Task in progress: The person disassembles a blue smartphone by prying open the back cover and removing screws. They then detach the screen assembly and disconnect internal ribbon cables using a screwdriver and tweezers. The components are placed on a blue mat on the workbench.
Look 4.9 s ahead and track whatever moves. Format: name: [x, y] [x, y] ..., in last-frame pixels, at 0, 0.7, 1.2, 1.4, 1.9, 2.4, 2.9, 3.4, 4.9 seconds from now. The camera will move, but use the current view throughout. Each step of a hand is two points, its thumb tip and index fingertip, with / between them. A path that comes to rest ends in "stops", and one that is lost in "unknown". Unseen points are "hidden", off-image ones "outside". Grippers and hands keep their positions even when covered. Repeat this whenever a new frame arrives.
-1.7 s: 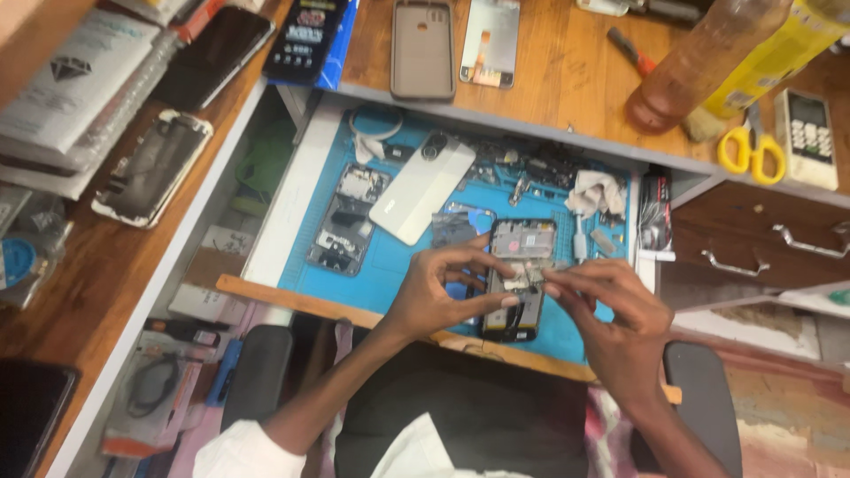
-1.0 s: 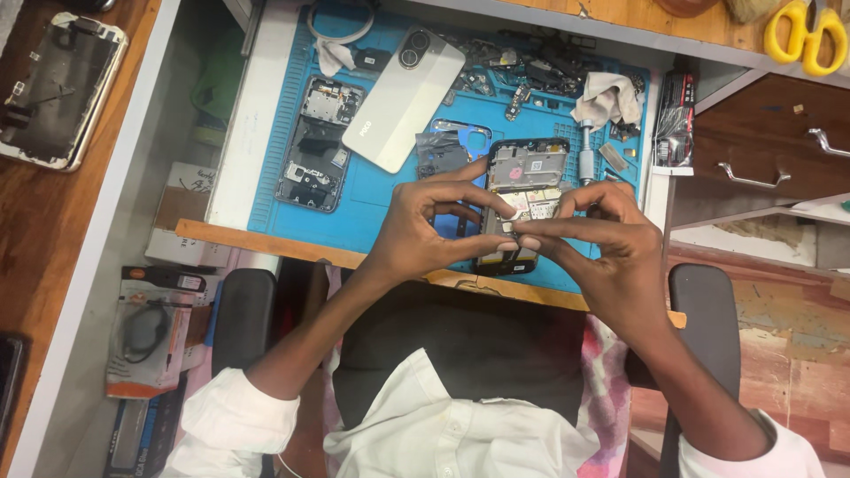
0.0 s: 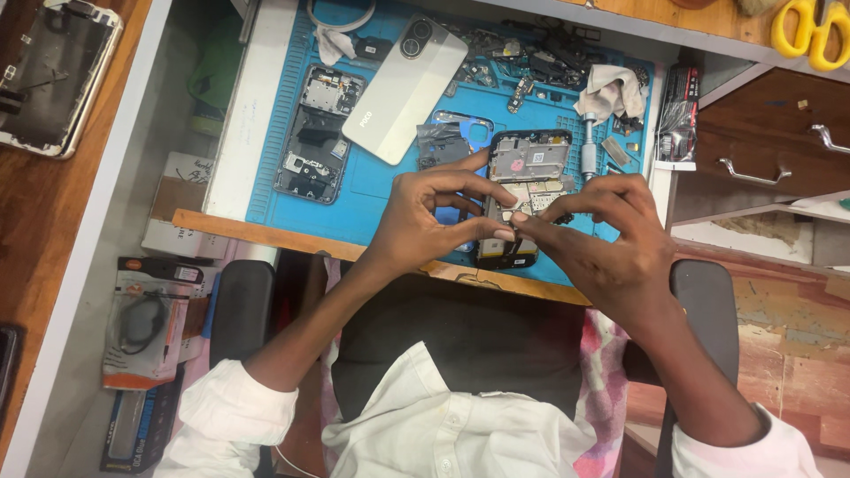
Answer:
right hand: [535, 232]/[525, 218] [531, 237]/[522, 213] [522, 230]/[534, 218] [527, 226]/[532, 220] [525, 226]/[531, 217] [528, 230]/[531, 232] [527, 231]/[545, 229] [520, 237]/[536, 217] [533, 247]/[551, 213]

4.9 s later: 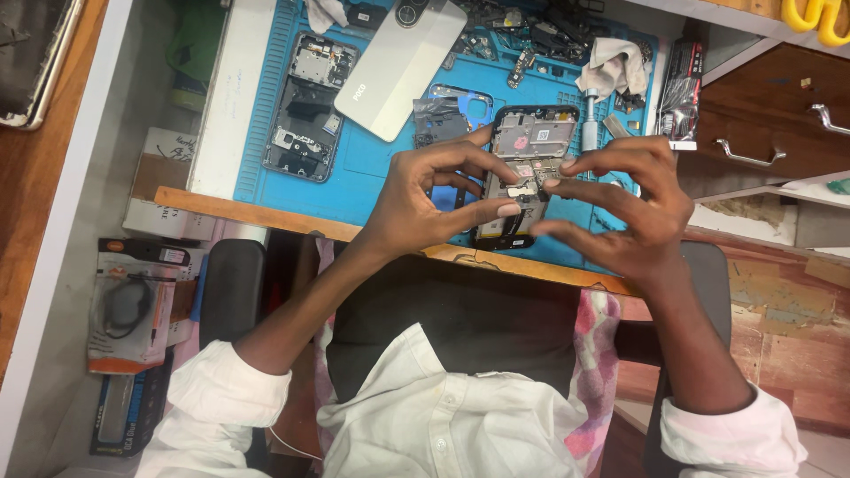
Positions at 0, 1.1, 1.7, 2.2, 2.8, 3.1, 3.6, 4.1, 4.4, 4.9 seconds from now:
small phone circuit board with silver shields: [533, 179] [538, 182] [542, 183] [542, 180] [546, 175] [548, 178] [548, 174] [548, 171] [532, 166] [528, 165]
left hand: [509, 211]/[511, 177] [505, 213]/[508, 183] [508, 213]/[509, 181] [509, 213]/[511, 184] [510, 207]/[517, 176] [508, 207]/[516, 175] [508, 199]/[514, 173] [507, 200]/[515, 177] [502, 191]/[512, 170] [500, 186]/[506, 169]
right hand: [538, 228]/[558, 191] [574, 188]/[592, 191] [549, 221]/[577, 217] [551, 210]/[552, 197] [561, 214]/[540, 201] [559, 216]/[541, 205] [557, 220]/[537, 193] [555, 221]/[539, 188] [535, 191]/[559, 149] [520, 190]/[554, 136]

